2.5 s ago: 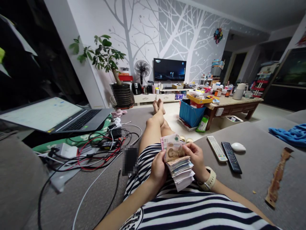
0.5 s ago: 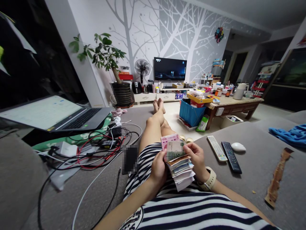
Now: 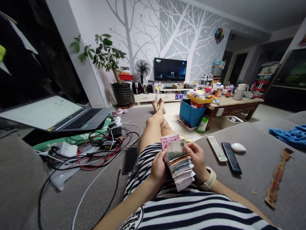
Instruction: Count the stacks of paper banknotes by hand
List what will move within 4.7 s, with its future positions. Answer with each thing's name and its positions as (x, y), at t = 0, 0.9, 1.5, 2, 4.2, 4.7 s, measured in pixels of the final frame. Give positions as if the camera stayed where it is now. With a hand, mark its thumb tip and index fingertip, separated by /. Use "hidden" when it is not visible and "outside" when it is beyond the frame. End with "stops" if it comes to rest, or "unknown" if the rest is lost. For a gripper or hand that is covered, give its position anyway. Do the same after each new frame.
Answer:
left hand: (165, 148)/(169, 152) (167, 149)/(169, 150) (172, 152)/(172, 149) (164, 150)/(166, 151) stops

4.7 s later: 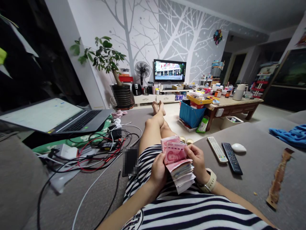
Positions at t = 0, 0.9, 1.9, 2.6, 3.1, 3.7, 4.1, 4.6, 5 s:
left hand: (165, 149)/(168, 156) (165, 150)/(170, 155) (170, 151)/(173, 151) (165, 152)/(170, 154) (165, 151)/(169, 155) (164, 149)/(169, 154) (163, 149)/(169, 155) (164, 149)/(169, 153) (171, 152)/(173, 150)

